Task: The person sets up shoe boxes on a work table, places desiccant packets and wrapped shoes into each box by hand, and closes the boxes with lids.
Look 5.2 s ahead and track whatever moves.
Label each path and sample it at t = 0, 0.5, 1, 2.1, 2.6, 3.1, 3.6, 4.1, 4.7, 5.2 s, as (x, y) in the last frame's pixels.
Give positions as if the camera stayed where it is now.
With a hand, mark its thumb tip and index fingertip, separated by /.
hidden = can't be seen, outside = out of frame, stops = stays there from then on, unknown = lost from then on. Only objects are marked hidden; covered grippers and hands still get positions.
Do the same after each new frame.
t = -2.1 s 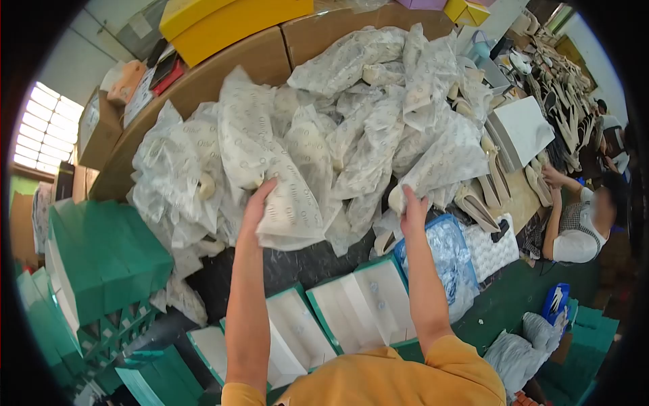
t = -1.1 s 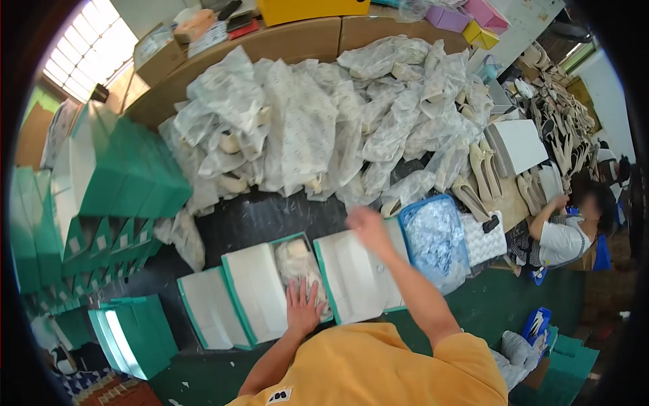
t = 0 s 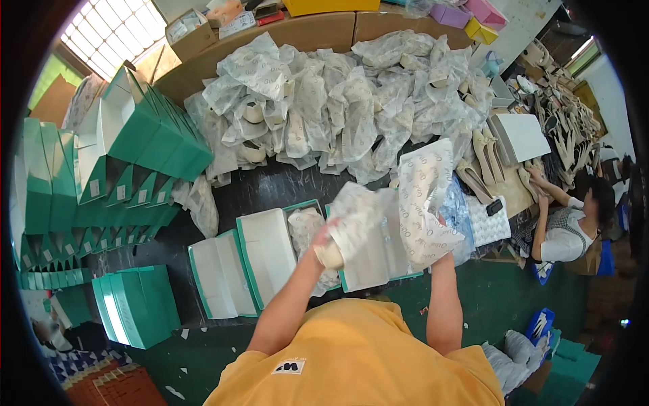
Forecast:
green shoe box: (218, 276) (218, 276) (218, 276) (218, 276) (237, 272) (256, 262) (267, 263) (231, 291) (97, 313) (88, 310)
green shoe box: (284, 252) (284, 252) (284, 252) (284, 252) (297, 256) (300, 254) (301, 254) (253, 287) (102, 317) (102, 316)
green shoe box: (377, 254) (377, 254) (377, 254) (377, 254) (377, 254) (376, 239) (350, 250) (301, 268) (122, 312) (120, 317)
shoe in white wrapper: (350, 223) (398, 233) (393, 227) (393, 227) (393, 227) hidden hidden hidden hidden hidden
shoe in white wrapper: (426, 203) (405, 224) (399, 223) (399, 223) (399, 223) hidden hidden hidden hidden hidden
shoe in white wrapper: hidden (301, 128) (307, 127) (228, 276) (247, 270) hidden hidden hidden hidden hidden
shoe in white wrapper: hidden hidden (392, 150) (230, 269) (254, 266) hidden hidden hidden hidden hidden
left hand: (338, 216)/(360, 218) (385, 245)/(390, 226) (307, 136)/(291, 132) (233, 294)/(222, 272) (209, 284)/(201, 272) (273, 263)/(239, 253) (279, 258)/(251, 252) (209, 313)/(193, 302) (85, 315)/(92, 316) (80, 308)/(71, 301)
right hand: (429, 217)/(423, 206) (402, 213)/(405, 203) (392, 159)/(395, 158) (222, 279)/(222, 260) (309, 251)/(318, 247) (364, 248)/(372, 233) (359, 241)/(364, 237) (302, 266)/(300, 263) (120, 339)/(118, 318) (145, 254)/(147, 230)

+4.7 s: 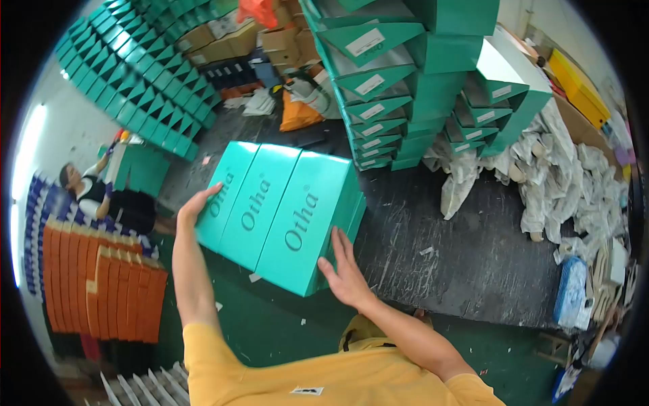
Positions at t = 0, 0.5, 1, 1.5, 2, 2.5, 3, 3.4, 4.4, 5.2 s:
green shoe box: (225, 195) (231, 180) (228, 189) stops
green shoe box: hidden hidden (454, 127) (481, 237) (428, 253) stops
green shoe box: hidden hidden (541, 77) (506, 245) (479, 263) (499, 268) stops
green shoe box: hidden hidden (529, 23) (505, 252) (529, 266) (545, 273) stops
handful of desiccant packets: hidden hidden hidden hidden hidden hidden (567, 303) (540, 287) stops
left hand: (218, 185)/(221, 194) (282, 167)/(272, 142) (509, 171)/(514, 149) (490, 237)/(490, 234) (473, 288)/(455, 268) (490, 278)/(480, 266) (553, 262)/(553, 244) (575, 274)/(571, 267) (521, 265)/(518, 257) (544, 210)/(532, 206)
right hand: (320, 260)/(337, 229) (488, 189)/(517, 174) unknown

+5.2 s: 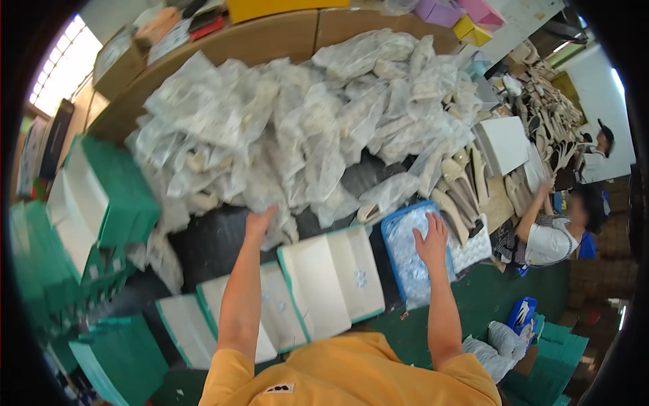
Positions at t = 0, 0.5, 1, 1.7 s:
shoe in white wrapper: (269, 203) (253, 205) (244, 329) (259, 299)
shoe in white wrapper: hidden (421, 98) (346, 273) (265, 294)
left hand: (273, 208)/(261, 207) (256, 213)/(234, 197) (239, 329)/(251, 314) (236, 257)/(225, 247)
right hand: (419, 227)/(429, 216) (412, 118)/(422, 112) (346, 275)/(335, 259) (374, 124)/(384, 131)

